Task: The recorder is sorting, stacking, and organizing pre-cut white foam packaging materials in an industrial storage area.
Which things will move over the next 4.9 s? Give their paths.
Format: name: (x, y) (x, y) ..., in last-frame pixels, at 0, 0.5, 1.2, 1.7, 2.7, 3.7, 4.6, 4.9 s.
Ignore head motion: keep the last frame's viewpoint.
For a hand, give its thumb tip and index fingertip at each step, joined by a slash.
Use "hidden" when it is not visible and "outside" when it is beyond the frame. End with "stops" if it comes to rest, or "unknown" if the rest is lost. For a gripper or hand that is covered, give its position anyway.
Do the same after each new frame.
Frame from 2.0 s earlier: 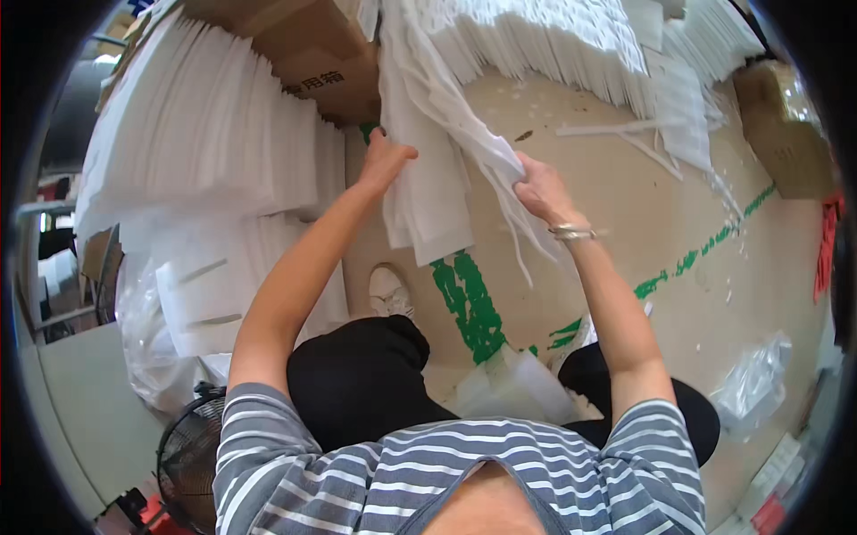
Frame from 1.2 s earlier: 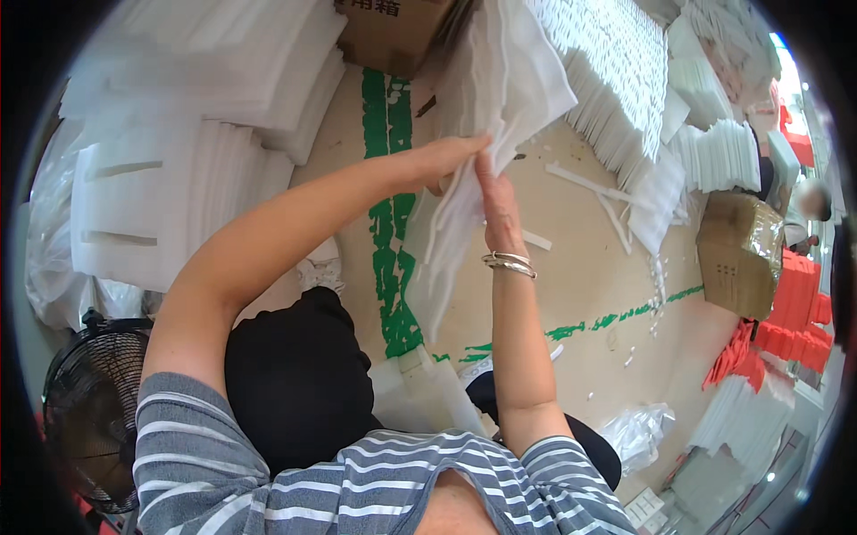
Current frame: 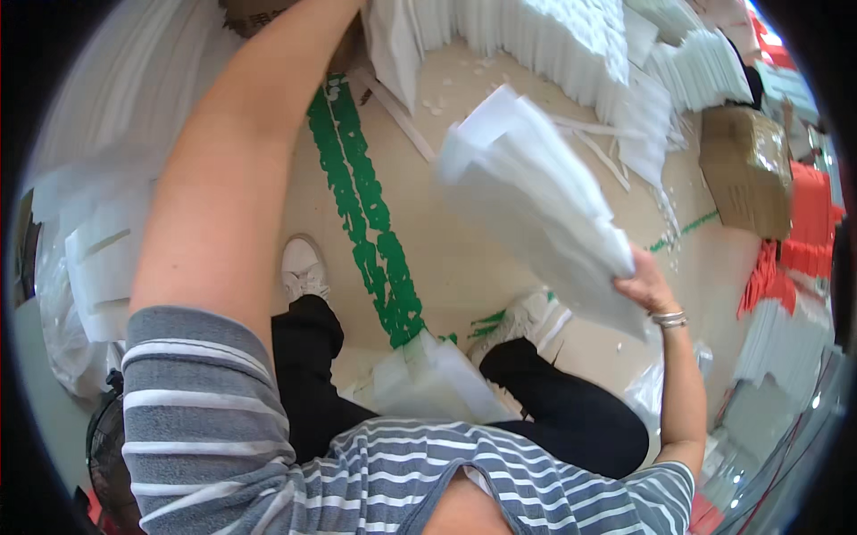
stack of slotted white foam sheets: (542, 207) (651, 260) (587, 188) (584, 200) (575, 212) (617, 300) (513, 265) (512, 279)
bunch of white foam strips: hidden hidden hidden hidden hidden hidden (675, 348) (738, 338)
left hand: outside (565, 137)/(563, 101) (509, 225)/(509, 167) (509, 230)/(507, 183) (505, 229)/(504, 200) (618, 294)/(612, 247) (537, 220)/(529, 181) (516, 268)/(516, 215)
right hand: (619, 279)/(611, 246) (680, 341)/(692, 305) (586, 258)/(608, 232) (561, 267)/(568, 257) (607, 283)/(668, 210) (582, 335)/(634, 289) (742, 344)/(731, 343) (741, 320)/(745, 302)

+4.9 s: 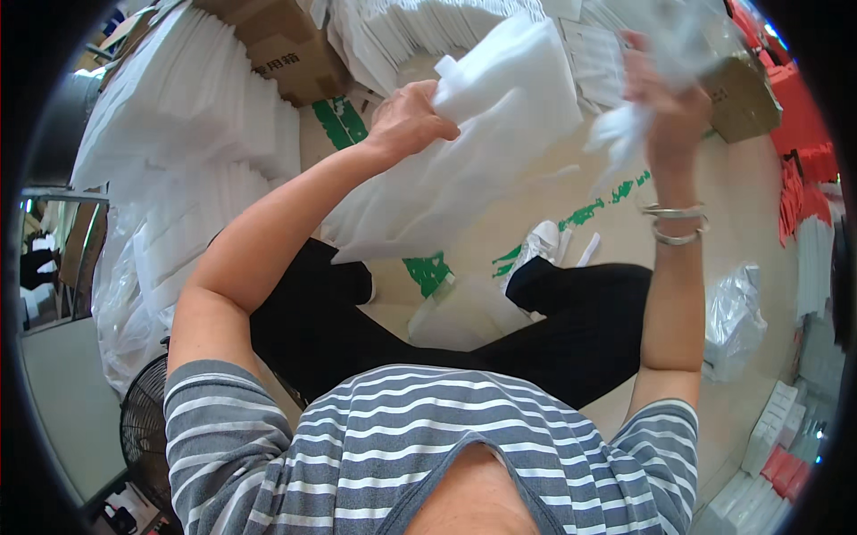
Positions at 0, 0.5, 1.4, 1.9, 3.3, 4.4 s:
stack of slotted white foam sheets: (462, 147) (454, 159) (464, 128) (511, 118) (465, 212) (494, 156)
bunch of white foam strips: (649, 87) (730, 111) (591, 163) (562, 67) (509, 153) (531, 74)
left hand: (454, 131)/(448, 106) (449, 125)/(445, 111) (401, 72)/(403, 77) (403, 82)/(362, 52) (482, 151)/(491, 138) (471, 97)/(460, 97)
right hand: (627, 66)/(626, 58) (748, 101)/(745, 95) (555, 113)/(548, 123) (558, 119)/(565, 98) (522, 154)/(504, 133) (512, 96)/(533, 85)

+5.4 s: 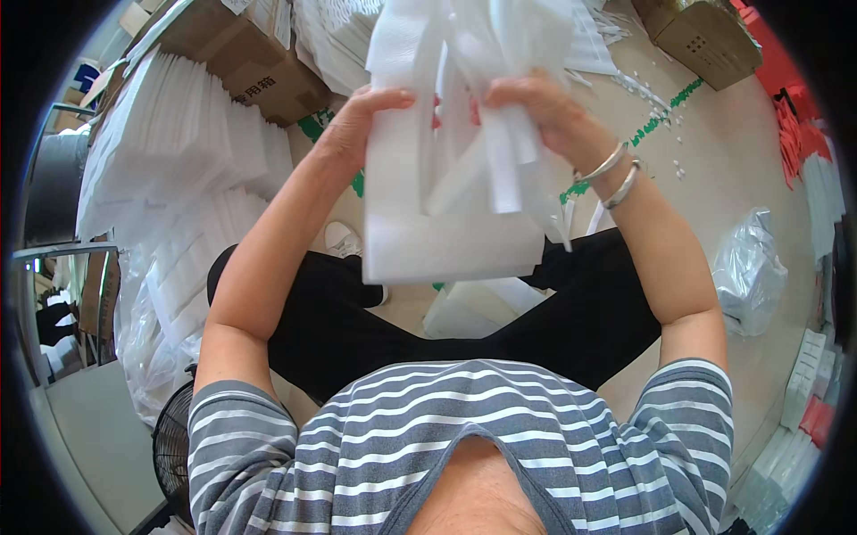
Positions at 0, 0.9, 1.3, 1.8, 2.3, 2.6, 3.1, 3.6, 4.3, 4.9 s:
stack of slotted white foam sheets: (455, 154) (446, 103) (467, 170) (412, 154) (375, 168) (355, 183) (361, 104) (188, 264) (205, 258) (184, 262)
bunch of white foam strips: (506, 114) (645, 77) (480, 94) (627, 30) hidden (148, 47) hidden hidden hidden hidden
left hand: (411, 96)/(428, 93) (393, 135)/(394, 116) (433, 164)/(442, 153) (359, 154)/(373, 131) (390, 163)/(382, 161) (385, 185)/(378, 179) (277, 125)/(277, 104) (171, 317)/(172, 306) (199, 287)/(207, 283) (250, 145)/(230, 110)
right hand: (490, 99)/(478, 97) (630, 54)/(630, 55) (497, 138)/(491, 111) (608, 15)/(607, 9) unknown

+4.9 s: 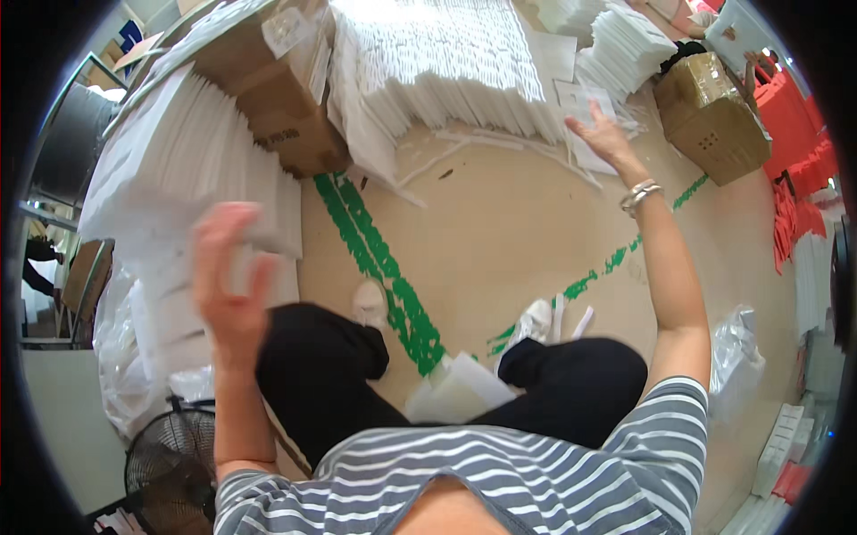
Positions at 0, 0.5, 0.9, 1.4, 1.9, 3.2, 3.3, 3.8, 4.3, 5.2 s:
thick stack of slotted white foam sheets: hidden (507, 60) (514, 70) (522, 84) (525, 129) (595, 211) (598, 216) (541, 215) (502, 203) (500, 216)
left hand: (270, 252)/(253, 211) (394, 248)/(400, 219) (398, 230)/(403, 207) (411, 221)/(424, 189) (492, 83)/(535, 77) (488, 101)/(543, 91) (514, 130)/(543, 97) (426, 178)/(458, 163) (453, 258)/(446, 221) (459, 224)/(459, 210)
right hand: (563, 122)/(593, 100) (486, 66)/(528, 52) (510, 83)/(539, 61) (525, 107)/(542, 84) (546, 196)/(559, 154) (625, 263)/(639, 220) (633, 268)/(648, 220) (601, 272)/(611, 220) (535, 282)/(532, 261) (546, 253)/(543, 237)

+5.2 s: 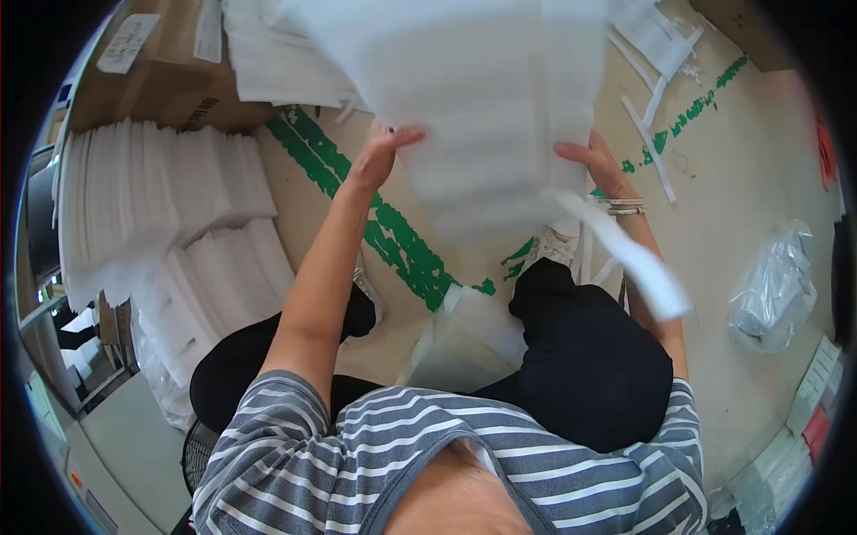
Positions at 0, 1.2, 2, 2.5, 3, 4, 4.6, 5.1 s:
thick stack of slotted white foam sheets: (482, 107) (414, 171) (421, 191) (416, 210) (438, 220) (410, 139) (396, 148) (400, 155)
large bunch of white foam strips: hidden hidden hidden (467, 225) (467, 216) (92, 110) (80, 96) (82, 104)
single white foam strip: (629, 254) (669, 459) (683, 437) (678, 458) (680, 454) hidden hidden hidden
left hand: (421, 132)/(424, 111) (386, 185)/(352, 144) (348, 217)/(358, 154) (336, 262)/(378, 177) (353, 251)/(388, 182) (369, 160)/(371, 147) (376, 169)/(372, 149) (379, 171)/(380, 147)
right hand: (558, 150)/(553, 127) (408, 194)/(422, 144) (400, 203)/(428, 165) (412, 208)/(410, 199) (426, 216)/(413, 195) unknown

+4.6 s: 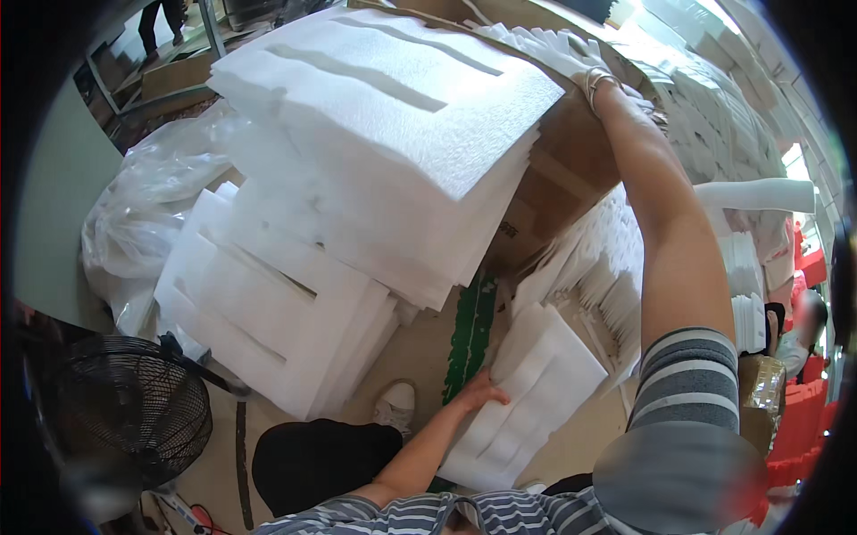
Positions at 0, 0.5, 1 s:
thick stack of slotted white foam sheets: (525, 399) (525, 407) (672, 465)
single white foam strip: (743, 195) (756, 299) (582, 416)
left hand: (507, 400)/(503, 373) (513, 407)/(511, 381) (609, 452)/(604, 425)
right hand: (536, 41)/(542, 23) (606, 19)/(603, 29) (791, 352)/(796, 339)

